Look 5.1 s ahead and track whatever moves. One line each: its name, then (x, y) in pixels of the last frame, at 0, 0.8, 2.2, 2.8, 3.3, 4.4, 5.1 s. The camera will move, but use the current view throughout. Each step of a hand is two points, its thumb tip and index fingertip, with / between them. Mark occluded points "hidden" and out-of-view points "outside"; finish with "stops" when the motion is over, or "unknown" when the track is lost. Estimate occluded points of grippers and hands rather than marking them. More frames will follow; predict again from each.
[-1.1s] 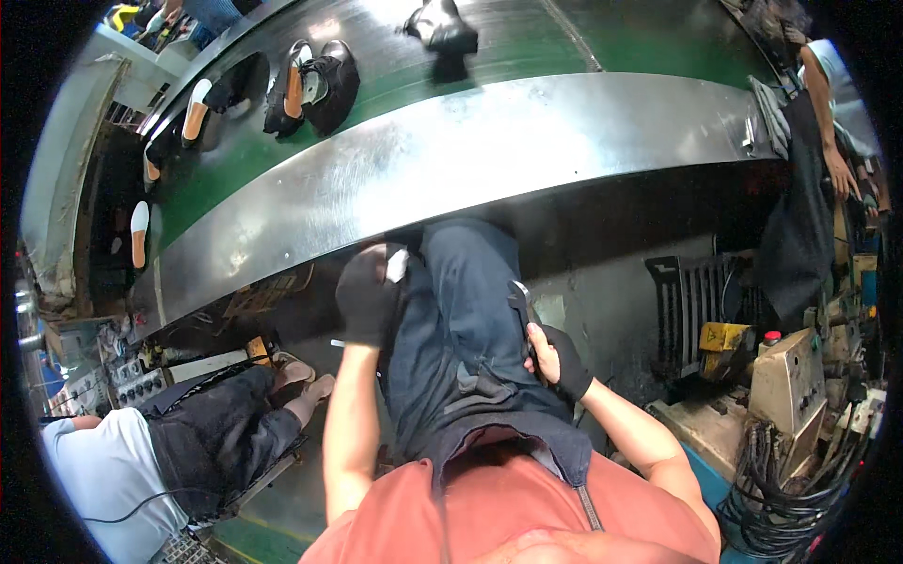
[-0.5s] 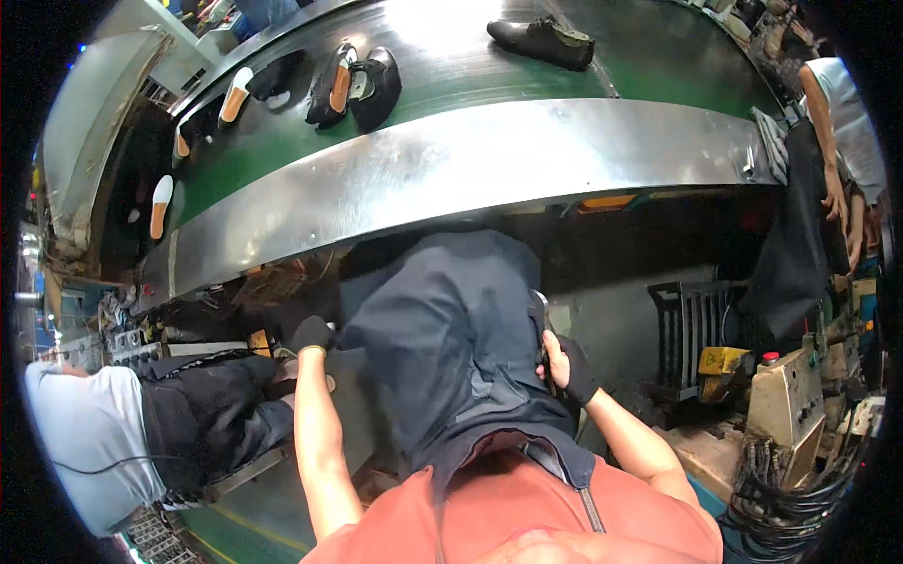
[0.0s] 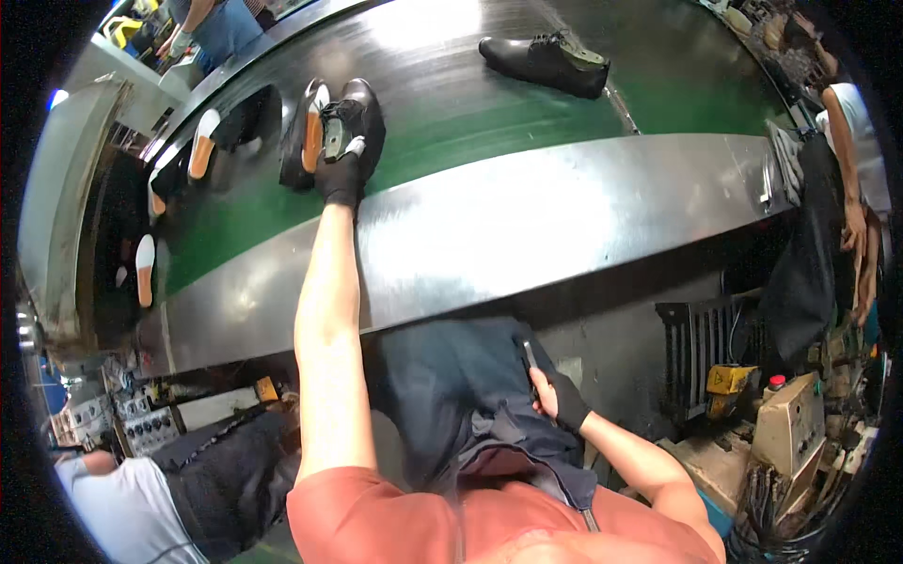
black leather shoe with tan and white insole: (354, 130) (355, 191) (468, 439) (486, 452) (489, 405) (484, 394) (496, 394)
metal lasting pliers: (531, 361) (544, 354) (493, 444) (509, 414) (522, 388) (502, 425) (540, 436)
left hand: (344, 149)/(333, 147) (318, 257)/(330, 239) (408, 405)/(473, 373) (433, 415)/(470, 392) (477, 403)/(462, 379) (500, 393)/(453, 366) (520, 444)/(496, 421)
right hand: (530, 372)/(532, 396) (545, 369)/(539, 390) (486, 456)/(476, 437) (520, 491)/(510, 472) (528, 392)/(523, 411) (532, 434)/(550, 414) (547, 447)/(556, 438)

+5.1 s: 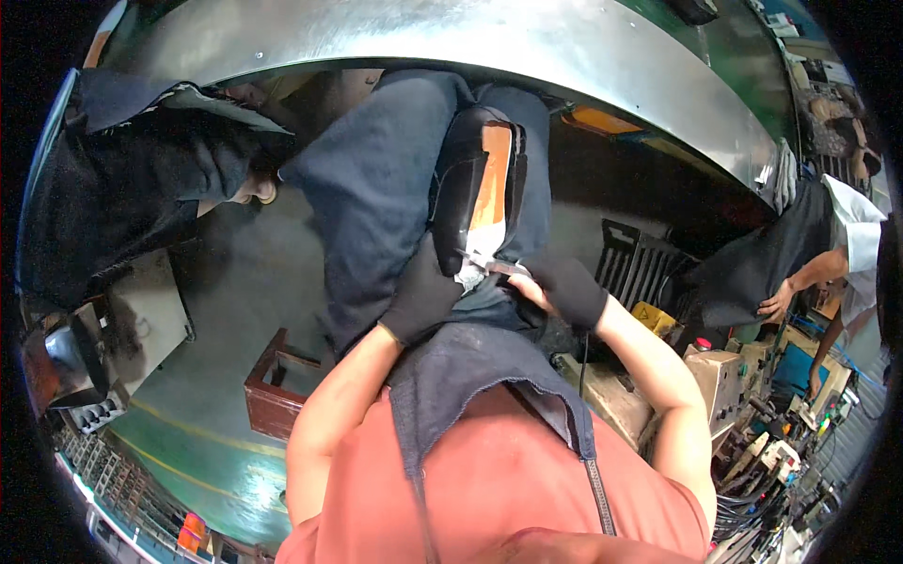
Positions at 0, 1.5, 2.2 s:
metal lasting pliers: (505, 269) (533, 254) (516, 239)
left hand: (483, 270)/(455, 236) (479, 233)/(437, 218) (464, 247)/(433, 218)
right hand: (514, 284)/(522, 279) (557, 270)/(572, 264) (524, 257)/(521, 271)

